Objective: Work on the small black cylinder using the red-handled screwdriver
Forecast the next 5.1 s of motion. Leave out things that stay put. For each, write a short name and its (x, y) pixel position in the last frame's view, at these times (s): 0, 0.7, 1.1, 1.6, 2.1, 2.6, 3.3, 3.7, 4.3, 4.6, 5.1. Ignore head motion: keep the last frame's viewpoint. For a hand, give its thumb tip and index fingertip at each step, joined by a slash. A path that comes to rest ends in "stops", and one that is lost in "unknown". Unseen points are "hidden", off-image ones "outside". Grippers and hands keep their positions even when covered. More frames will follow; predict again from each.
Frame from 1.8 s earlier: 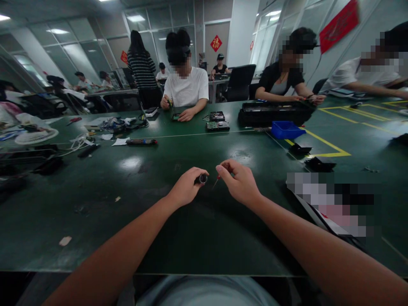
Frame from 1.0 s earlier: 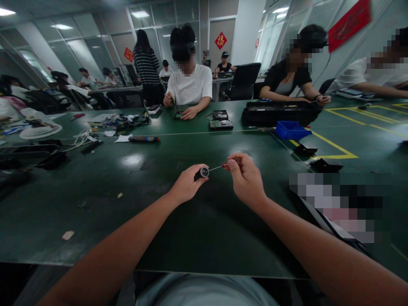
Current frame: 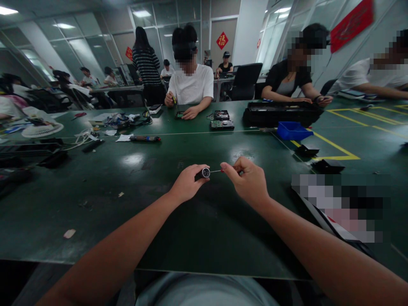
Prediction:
right hand: (223, 164)/(234, 175) (227, 165)/(220, 162) (229, 161)/(226, 161) (236, 154)/(231, 159) (233, 158)/(228, 159) (226, 161)/(229, 169) (224, 166)/(221, 170) (228, 164)/(221, 166) (236, 154)/(230, 161) (236, 154)/(231, 160) (232, 157)/(228, 160)

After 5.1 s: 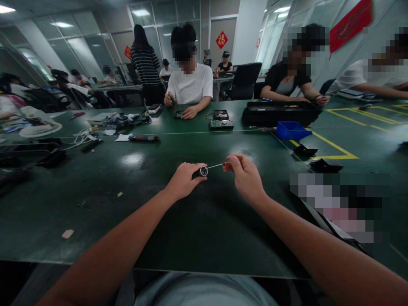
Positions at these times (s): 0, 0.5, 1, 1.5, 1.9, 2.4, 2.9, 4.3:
small black cylinder: (201, 172) (201, 172) (201, 173) (200, 174) (200, 173) (199, 170) (201, 174) (194, 166)
small round silver-rimmed cap: (204, 171) (203, 171) (204, 172) (203, 173) (203, 172) (202, 169) (205, 174) (220, 182)
left hand: (205, 178)/(207, 167) (205, 178)/(207, 166) (205, 179)/(207, 167) (205, 178)/(207, 168) (205, 178)/(207, 167) (202, 175)/(206, 165) (204, 178)/(209, 168) (205, 167)/(202, 166)
right hand: (231, 156)/(227, 159) (227, 158)/(226, 165) (222, 164)/(220, 166) (225, 163)/(220, 163) (225, 164)/(223, 164) (232, 154)/(230, 162) (231, 156)/(227, 161) (238, 155)/(233, 157)

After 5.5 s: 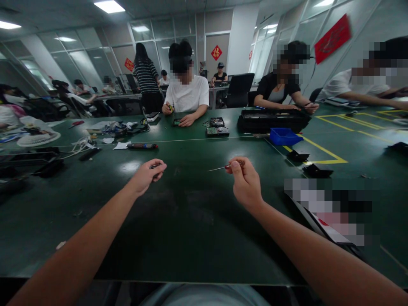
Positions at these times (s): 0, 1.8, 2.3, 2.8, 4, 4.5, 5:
red-handled screwdriver: (225, 167) (222, 170) (222, 171) (222, 171) (217, 180) (214, 173) (214, 174)
right hand: (234, 162)/(229, 164) (228, 164)/(224, 166) (228, 164)/(224, 167) (227, 164)/(224, 168) (218, 171)/(220, 178) (219, 171)/(217, 169) (219, 170)/(218, 169)

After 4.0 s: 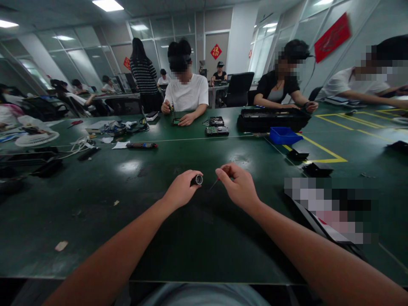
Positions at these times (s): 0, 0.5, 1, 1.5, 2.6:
right hand: (218, 170)/(220, 177) (219, 170)/(217, 169) (219, 170)/(218, 168) (216, 170)/(224, 183) (216, 174)/(214, 173)

